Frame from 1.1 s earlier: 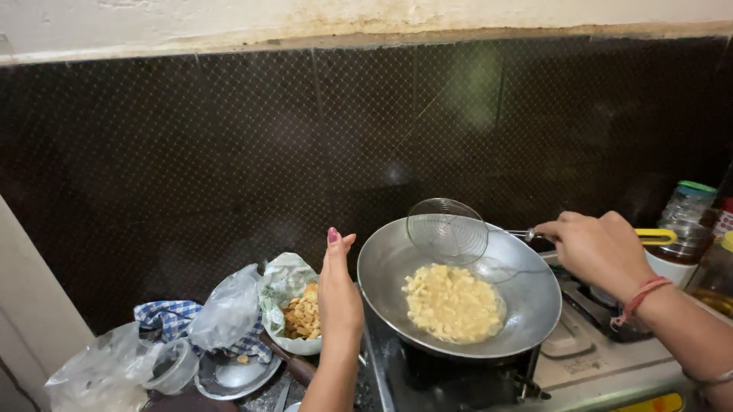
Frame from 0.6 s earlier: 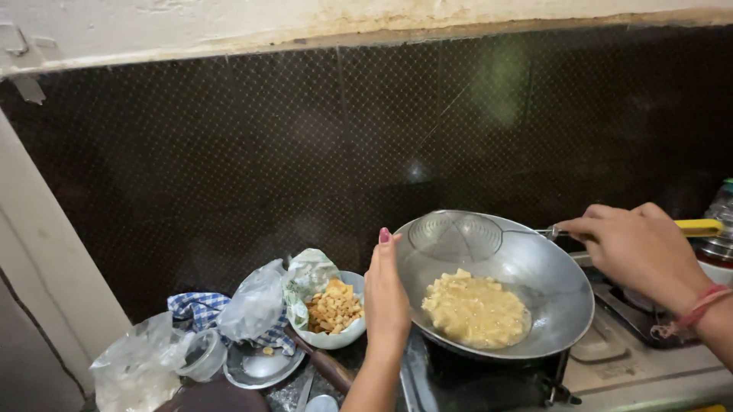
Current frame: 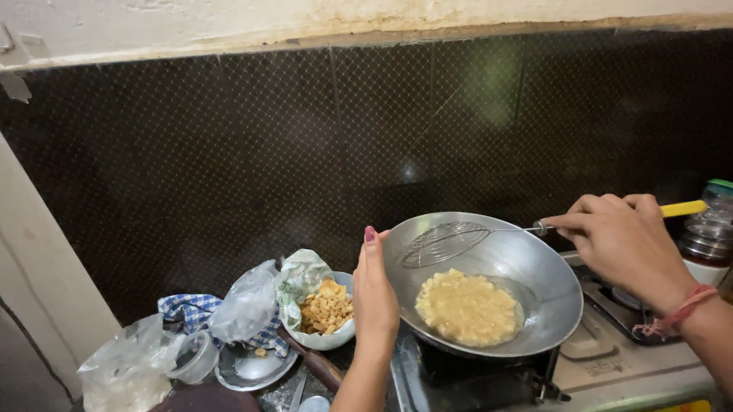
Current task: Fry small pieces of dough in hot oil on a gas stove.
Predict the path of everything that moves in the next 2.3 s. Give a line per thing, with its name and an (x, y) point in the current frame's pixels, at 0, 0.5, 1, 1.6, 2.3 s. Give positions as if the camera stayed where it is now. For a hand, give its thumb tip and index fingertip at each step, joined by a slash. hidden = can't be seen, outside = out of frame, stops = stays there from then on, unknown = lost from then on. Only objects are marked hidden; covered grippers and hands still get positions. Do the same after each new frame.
wire skimmer with yellow handle: (535, 229) (543, 237) (554, 253) (576, 251) (556, 237)
left hand: (366, 239)/(386, 234) (388, 241)/(391, 236) (391, 242)/(401, 233) (393, 240)/(402, 233) (369, 257)/(374, 248)
right hand: (561, 231)/(549, 228) (579, 246)/(565, 238) (584, 267)/(579, 254) (612, 268)/(604, 253) (583, 254)/(580, 244)

